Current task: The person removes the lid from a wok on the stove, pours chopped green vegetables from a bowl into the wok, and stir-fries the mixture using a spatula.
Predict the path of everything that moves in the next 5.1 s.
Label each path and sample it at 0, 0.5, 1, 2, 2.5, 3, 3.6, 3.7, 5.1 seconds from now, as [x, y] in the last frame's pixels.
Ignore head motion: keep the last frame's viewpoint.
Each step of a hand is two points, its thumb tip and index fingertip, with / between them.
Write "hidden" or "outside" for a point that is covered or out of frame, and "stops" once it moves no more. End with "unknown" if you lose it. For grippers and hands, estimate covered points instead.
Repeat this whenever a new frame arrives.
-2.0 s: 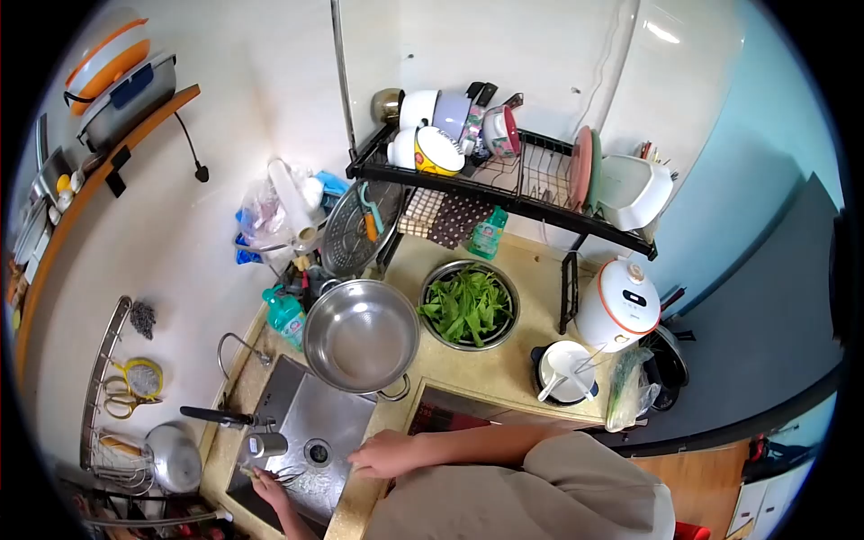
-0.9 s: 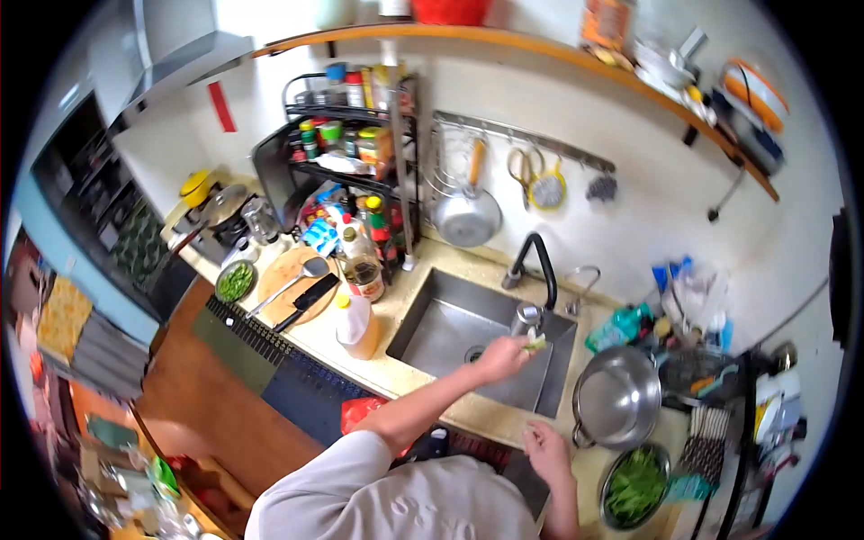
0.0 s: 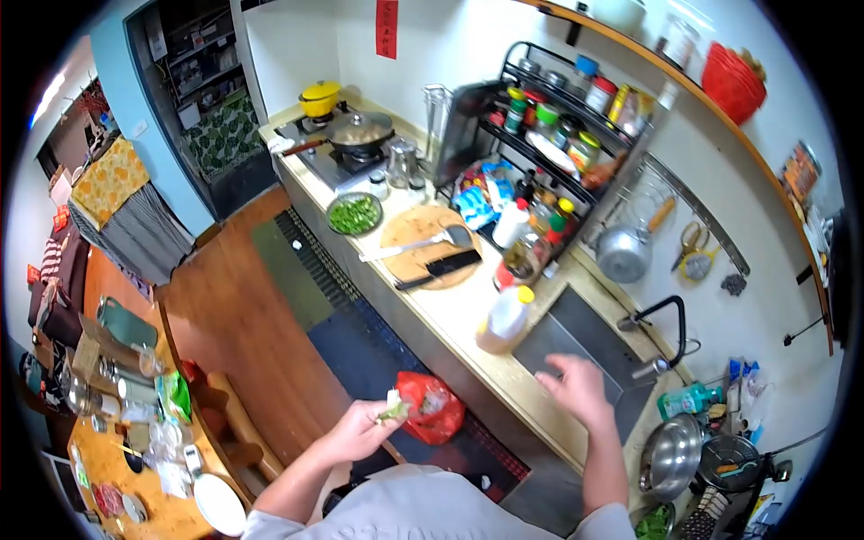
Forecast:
bunch of green onions: [393, 410] [270, 332] [249, 323] [325, 329] [494, 411] [539, 433] [548, 425] stops
floral cutting board: [459, 130] [459, 130] [447, 128] [537, 411] [534, 441] [538, 424] stops
left hand: [405, 418]/[405, 424] [273, 334]/[274, 334] [256, 321]/[255, 334] [327, 330]/[321, 334] [501, 420]/[481, 421] [587, 458]/[576, 449] [548, 466]/[566, 449] [540, 464]/[557, 446] [236, 302]/[234, 291]
right hand: [539, 380]/[547, 364] [440, 97]/[477, 98] [462, 86]/[477, 86] [664, 415]/[681, 410] [599, 482]/[595, 479] [582, 476]/[573, 480] [578, 484]/[569, 487] [578, 480]/[562, 483] [343, 331]/[351, 331]

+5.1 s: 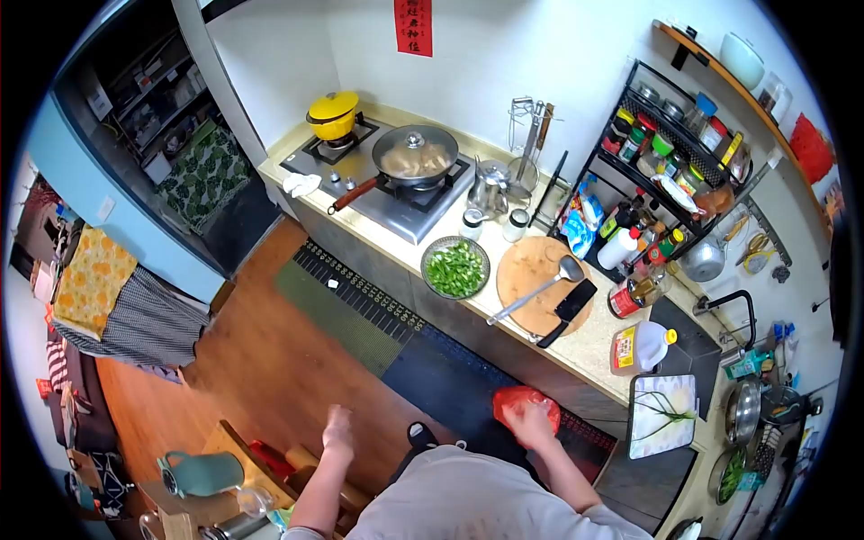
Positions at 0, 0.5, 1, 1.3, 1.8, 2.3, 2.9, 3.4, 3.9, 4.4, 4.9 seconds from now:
metal spatula: [539, 290] [541, 290] [542, 276] [491, 270] [428, 252] [434, 266] [435, 212] [404, 134] [382, 128] [384, 132] [378, 146]
white cloth: [301, 184] [301, 184] [301, 184] [304, 177] [399, 124] [420, 135] [403, 115] [318, 135] [258, 156] [286, 153] [280, 151]
glass lid: [414, 150] [414, 150] [414, 150] [414, 150] [414, 150] [418, 153] [410, 135] [296, 128] [273, 161] [285, 168] [285, 164]
left hand: [364, 425]/[351, 410] [325, 329]/[327, 317] [298, 193]/[297, 187] [295, 178]/[295, 178] [385, 116]/[387, 117] [414, 139]/[420, 128] [400, 113]/[401, 109] [281, 118]/[291, 121] [258, 150]/[260, 151] [285, 157]/[281, 154] [277, 148]/[275, 150]
right hand: [513, 414]/[520, 409] [509, 312]/[498, 319] [515, 298]/[509, 301] [435, 306]/[436, 304] [367, 295]/[369, 292] [370, 306]/[369, 303] [385, 264]/[389, 267] [417, 120]/[420, 125] [386, 93]/[390, 92] [391, 96]/[394, 100] [385, 101]/[390, 104]

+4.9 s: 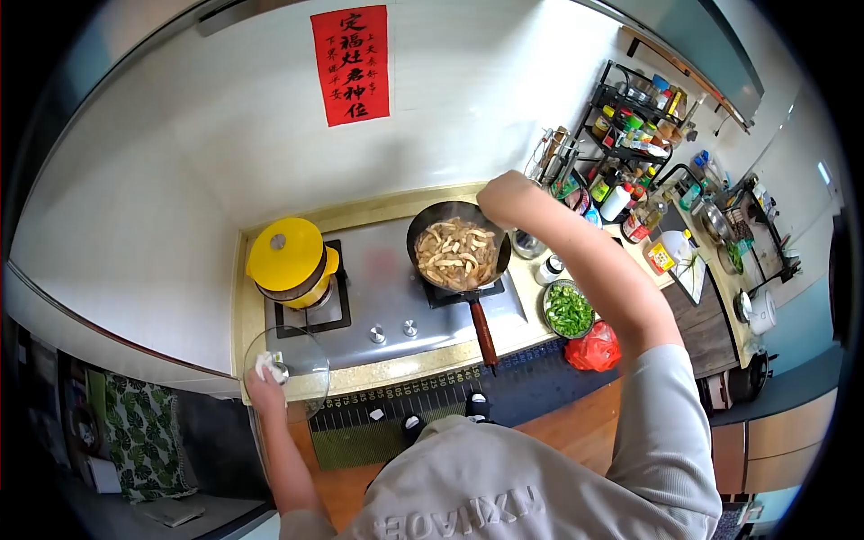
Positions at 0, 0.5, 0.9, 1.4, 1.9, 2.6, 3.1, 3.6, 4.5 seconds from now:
metal spatula: [496, 272] [496, 289] [501, 270] [508, 240] [505, 242] [501, 243] [500, 255] [498, 265] [480, 265]
white cloth: [270, 366] [432, 391] [482, 376] [473, 383] [468, 385] stops
left hand: [266, 366]/[259, 370] [435, 368]/[431, 360] [504, 347]/[492, 352] [493, 358]/[485, 353] [491, 357]/[479, 355] stops
right hand: [504, 215]/[506, 215] [515, 310]/[517, 309] [527, 280]/[520, 279] [557, 249]/[554, 248] [519, 268]/[520, 269] [554, 241]/[550, 242] [510, 244]/[510, 241] [522, 289]/[524, 290] [521, 307]/[513, 288]

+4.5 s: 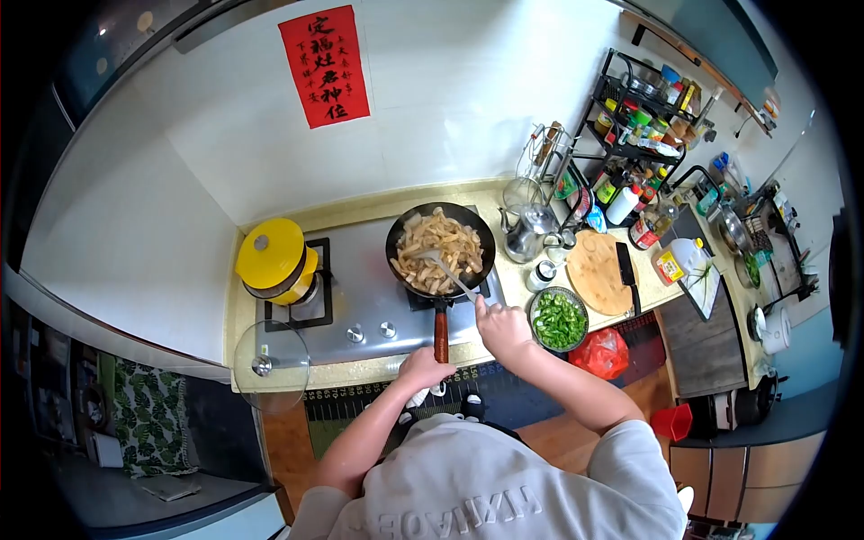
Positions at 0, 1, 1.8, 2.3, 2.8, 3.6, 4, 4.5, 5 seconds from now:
metal spatula: [450, 273] [490, 237] [503, 239] [485, 216] [474, 236] [445, 288] [461, 278] [449, 242] [487, 266]
right hand: [491, 320]/[484, 298] [528, 234]/[528, 233] [537, 224]/[538, 220] [521, 205]/[529, 195] [459, 281]/[464, 275] [479, 270]/[481, 268] [490, 316]/[490, 305] [506, 268]/[495, 258] [542, 281]/[537, 275]

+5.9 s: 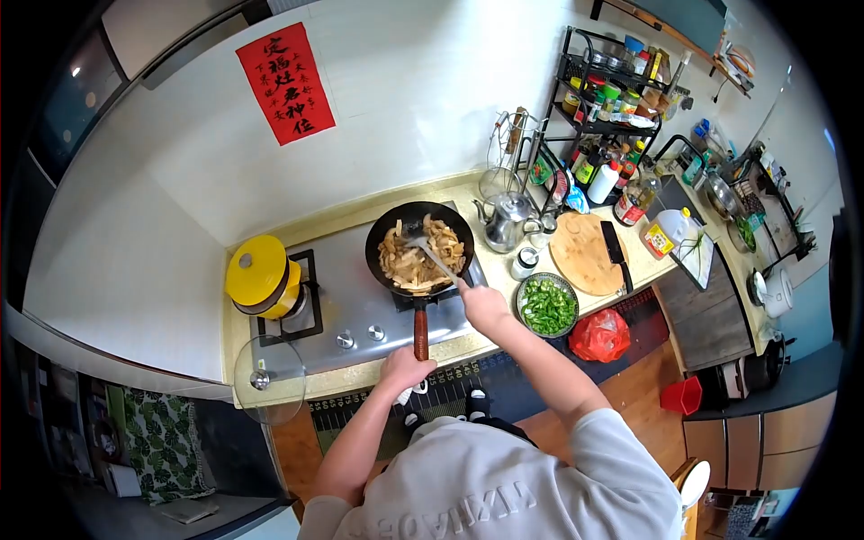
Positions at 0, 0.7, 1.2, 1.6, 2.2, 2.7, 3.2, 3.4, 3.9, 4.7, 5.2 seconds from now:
metal spatula: [436, 261] [469, 280] [472, 300] [608, 259] [594, 247] [588, 254] stops
white cloth: [410, 391] [420, 394] [422, 401] [407, 402] [392, 427] [385, 424] [382, 424] [382, 424] [366, 446] [361, 429] [356, 398]
shallow patterned bowl: [547, 305] [547, 305] [547, 305] [547, 305] [547, 305] [545, 305] [537, 304] [493, 244] [404, 241] [515, 270] [537, 315]
chopped green vegetables: [547, 306] [547, 306] [547, 306] [547, 306] [547, 306] [544, 308] [536, 307] [496, 245] [410, 253] [424, 246] [424, 246]
left hand: [432, 365]/[422, 365] [451, 357]/[437, 363] [450, 365]/[443, 366] [436, 357]/[435, 370] [410, 376]/[413, 394] [396, 375]/[400, 389] [381, 381]/[385, 399] [375, 385]/[381, 401] [347, 416]/[355, 427] [350, 389]/[357, 404] [359, 394]/[360, 369]
right hand: [470, 295]/[465, 283] [517, 341]/[510, 320] [510, 357]/[505, 339] [607, 307]/[603, 313] [592, 288]/[595, 289] [563, 328]/[563, 321] [563, 325]/[563, 307] [525, 257]/[528, 231] [431, 241]/[408, 220] [544, 294]/[545, 278] [557, 333]/[561, 322]

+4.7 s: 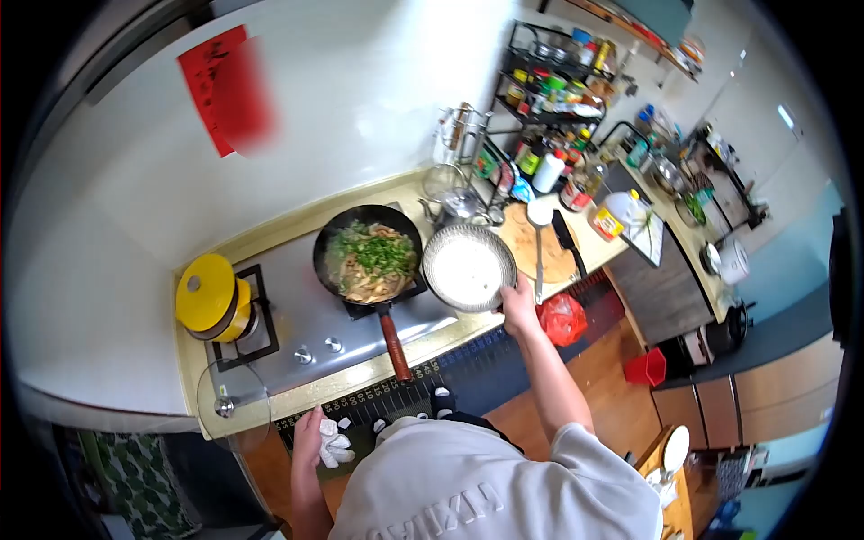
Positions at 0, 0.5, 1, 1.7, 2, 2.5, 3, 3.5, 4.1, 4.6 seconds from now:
metal spatula: [539, 244] [539, 244] [539, 244] [539, 244] [539, 244] [539, 244] [542, 242] [550, 242] [429, 224] [400, 233]
white cloth: [333, 444] [323, 414] [336, 425] [344, 428] [351, 422] [292, 381] stops
shallow patterned bowl: [468, 267] [493, 308] [489, 301] stops
left hand: [316, 407]/[326, 420] [326, 411]/[324, 385] [316, 387]/[329, 391] [297, 404]/[299, 385] [334, 416]/[319, 395] [304, 389]/[284, 372] [326, 388]/[311, 367] [407, 352]/[380, 339] [390, 349]/[367, 329] [389, 349]/[367, 331]
right hand: [500, 288]/[499, 272] [516, 324]/[519, 313] [476, 328]/[476, 316] [317, 409]/[309, 411] [321, 396]/[321, 402] [493, 338]/[490, 339] [535, 295]/[551, 290] [554, 279]/[560, 282] [488, 213]/[491, 208] [389, 211]/[394, 194]

